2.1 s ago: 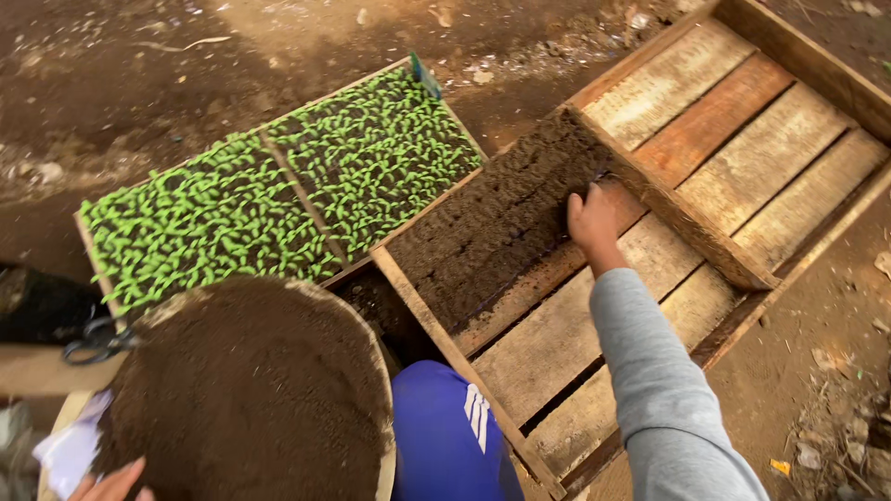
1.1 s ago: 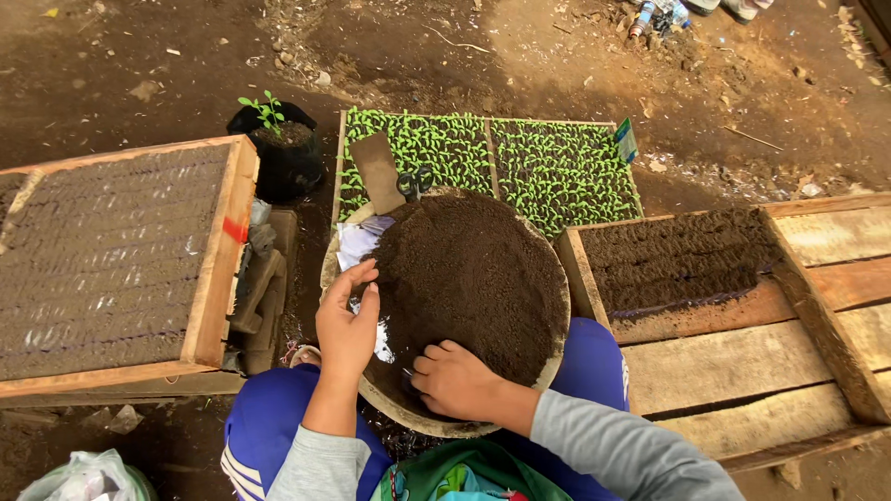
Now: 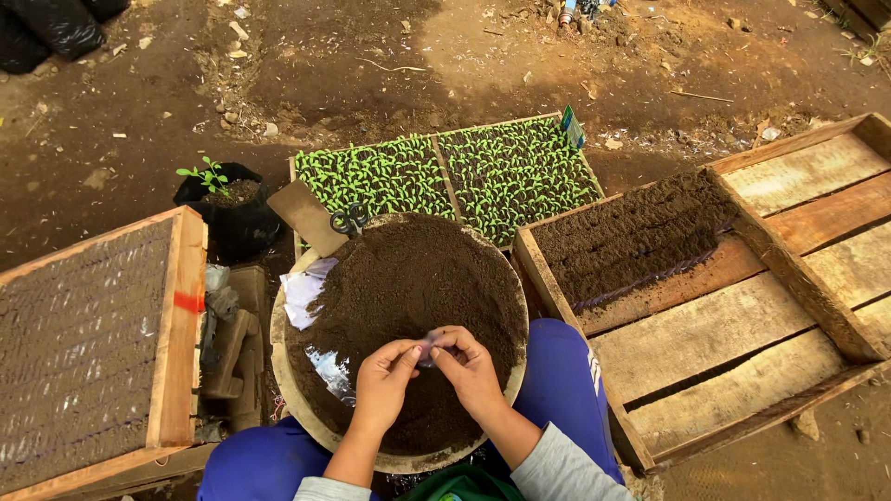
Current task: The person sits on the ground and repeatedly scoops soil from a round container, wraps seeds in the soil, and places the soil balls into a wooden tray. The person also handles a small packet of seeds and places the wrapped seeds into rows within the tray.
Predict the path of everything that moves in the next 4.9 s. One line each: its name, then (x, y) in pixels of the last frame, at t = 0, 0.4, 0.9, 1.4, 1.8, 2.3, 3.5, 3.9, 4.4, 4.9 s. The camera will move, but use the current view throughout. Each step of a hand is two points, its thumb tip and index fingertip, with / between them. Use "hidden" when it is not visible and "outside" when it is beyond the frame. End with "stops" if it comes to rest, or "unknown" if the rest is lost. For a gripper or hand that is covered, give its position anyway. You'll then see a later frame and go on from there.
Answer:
small purple plastic seedling bag: (426, 351) (428, 354) (420, 352) (402, 325) (399, 321) (412, 320) (410, 317) (425, 322) (404, 324) (421, 324)
left hand: (418, 350)/(429, 347) (425, 356)/(422, 361) (414, 346)/(423, 349) (390, 332)/(391, 314) (380, 317)/(383, 319) (397, 307)/(399, 303) (407, 321)/(406, 304) (415, 320)/(418, 308) (403, 319)/(406, 308) (411, 326)/(421, 316)
right hand: (434, 352)/(434, 352) (439, 355)/(427, 345) (423, 387)/(408, 364) (416, 381)/(406, 339) (452, 226)/(448, 215) (452, 270)/(446, 284) (410, 254)/(404, 265) (440, 318)/(437, 301) (428, 253)/(423, 250) (426, 348)/(422, 300)

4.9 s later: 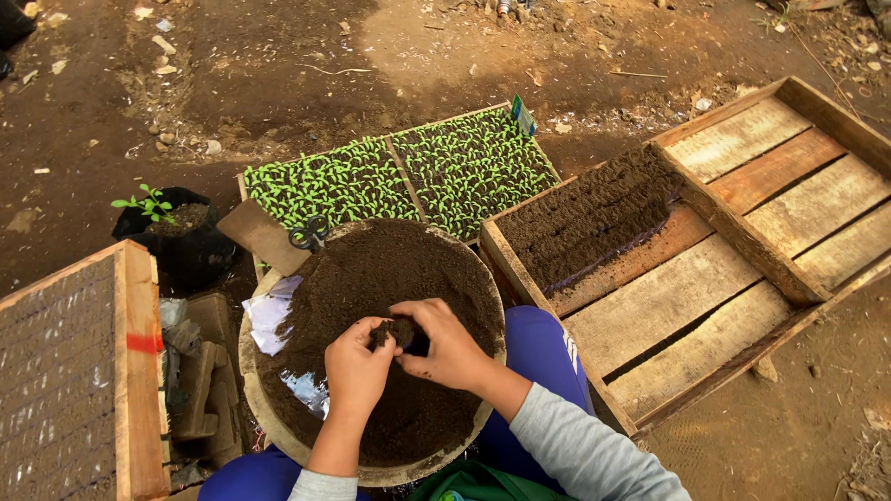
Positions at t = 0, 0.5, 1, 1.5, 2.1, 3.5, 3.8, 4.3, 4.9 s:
small purple plastic seedling bag: (394, 334) (492, 298) (700, 209) (678, 204) hidden hidden hidden hidden hidden
left hand: (385, 337)/(393, 326) (377, 327)/(373, 311) (299, 262)/(302, 242) (265, 296)/(268, 282) (307, 363)/(305, 325) (413, 374)/(407, 344) (391, 354)/(399, 350) (396, 360)/(392, 367) (396, 364)/(395, 369)
right hand: (402, 358)/(393, 310) (482, 313)/(481, 285) (689, 218)/(704, 206) (674, 203)/(678, 217) (432, 357)/(411, 336) (415, 337)/(418, 336) (411, 346)/(415, 348) (414, 356)/(406, 343) (410, 368)/(403, 360)

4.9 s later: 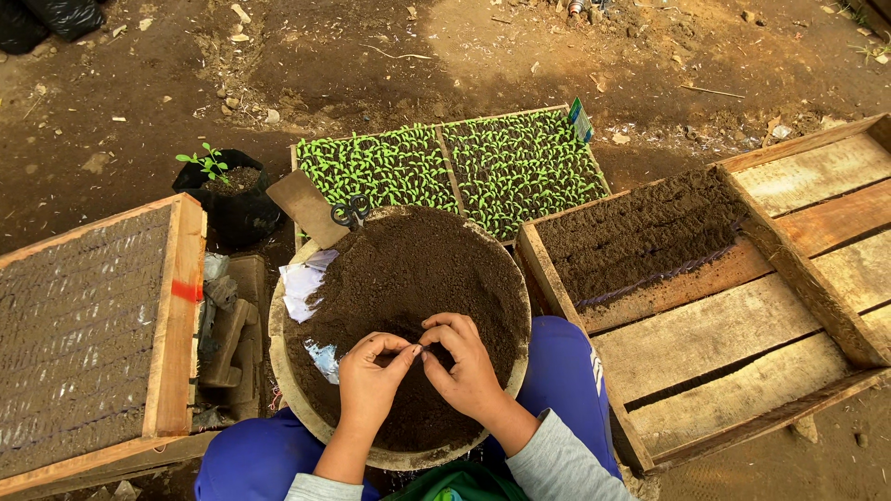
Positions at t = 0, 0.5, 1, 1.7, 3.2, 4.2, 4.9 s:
small purple plastic seedling bag: (420, 349) (416, 349) (416, 382) (421, 351) hidden (401, 311) (397, 309)
left hand: (414, 349)/(413, 353) (411, 347)/(410, 350) (419, 354)/(419, 365) (411, 345)/(409, 326) (394, 314)/(390, 312) (393, 301)/(396, 296) (389, 311)/(398, 303)
right hand: (427, 355)/(422, 346) (425, 362)/(420, 350) (421, 399)/(412, 383) (415, 387)/(420, 355) (405, 218)/(392, 217) (431, 286)/(429, 283) (415, 338)/(414, 289)

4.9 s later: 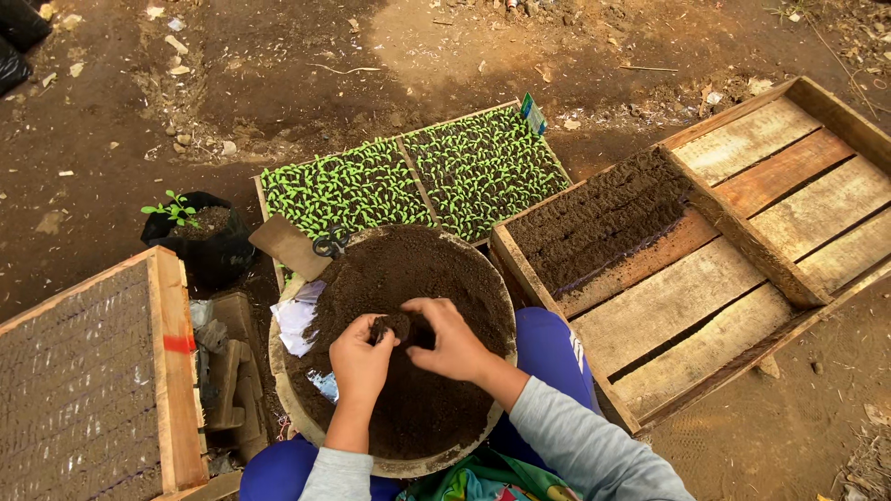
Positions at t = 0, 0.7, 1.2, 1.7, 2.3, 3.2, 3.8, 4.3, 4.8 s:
small purple plastic seedling bag: (391, 328) (601, 253) (694, 208) (670, 204) hidden hidden hidden hidden hidden
small purple plastic seedling bag: hidden hidden hidden hidden (349, 391) (422, 361) (418, 380) (414, 389) (404, 380)
left hand: (384, 331)/(391, 323) (314, 313)/(317, 298) unknown
right hand: (412, 352)/(404, 308) (595, 262)/(597, 239) (689, 211)/(700, 206) (665, 207)/(684, 192) (375, 417)/(357, 401) (433, 359)/(435, 353) (436, 393)/(420, 384) (425, 411)/(413, 396) (423, 402)/(419, 384)

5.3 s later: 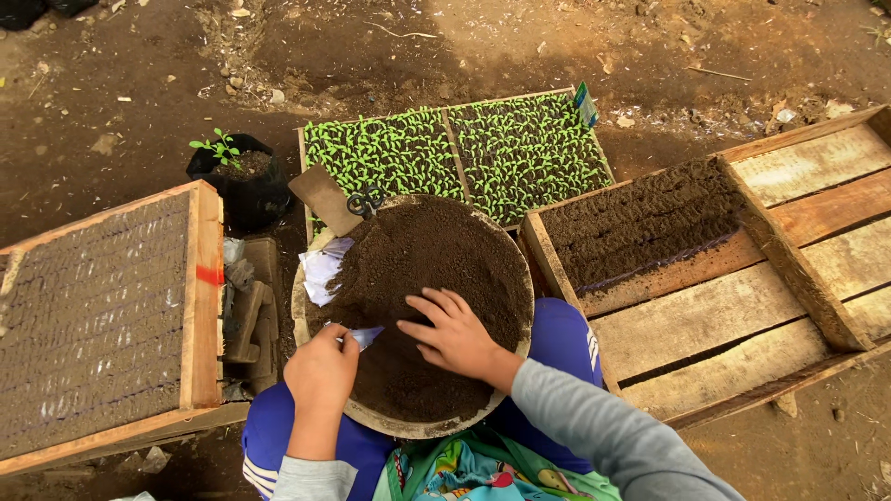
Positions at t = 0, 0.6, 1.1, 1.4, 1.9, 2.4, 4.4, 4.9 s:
small purple plastic seedling bag: (365, 337) (398, 329) (435, 317) (438, 311) (432, 309) (436, 310) (771, 233) (735, 221)
left hand: (345, 339)/(346, 341) (379, 327)/(382, 325) (420, 309)/(421, 308) (432, 312)/(428, 314) (432, 309)/(427, 309) (427, 305)/(432, 300) unknown
right hand: (419, 345)/(401, 324) (448, 288)/(447, 273) (491, 245)/(457, 242) (455, 240)/(428, 242) (426, 245)/(426, 261) (449, 312)/(444, 289) (756, 240)/(772, 229) (738, 220)/(743, 223)

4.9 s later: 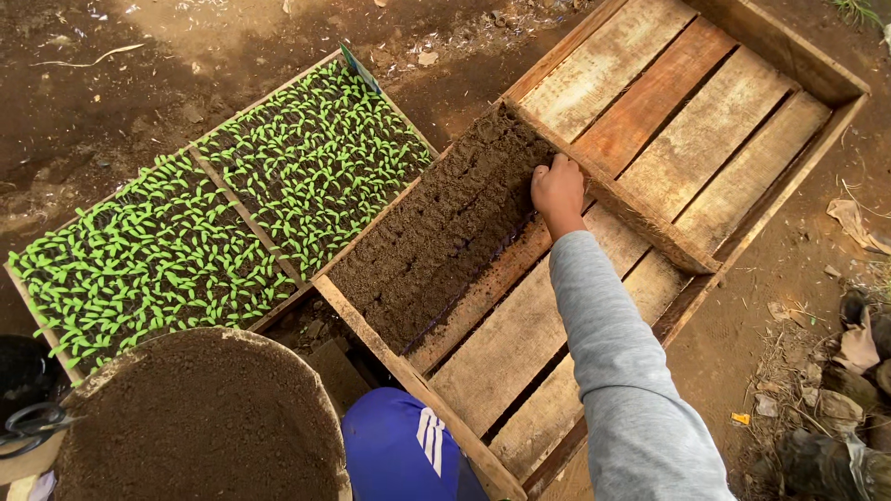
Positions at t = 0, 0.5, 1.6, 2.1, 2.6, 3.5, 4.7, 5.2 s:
right hand: (546, 168)/(554, 166) (531, 181)/(551, 154) outside outside outside outside outside outside

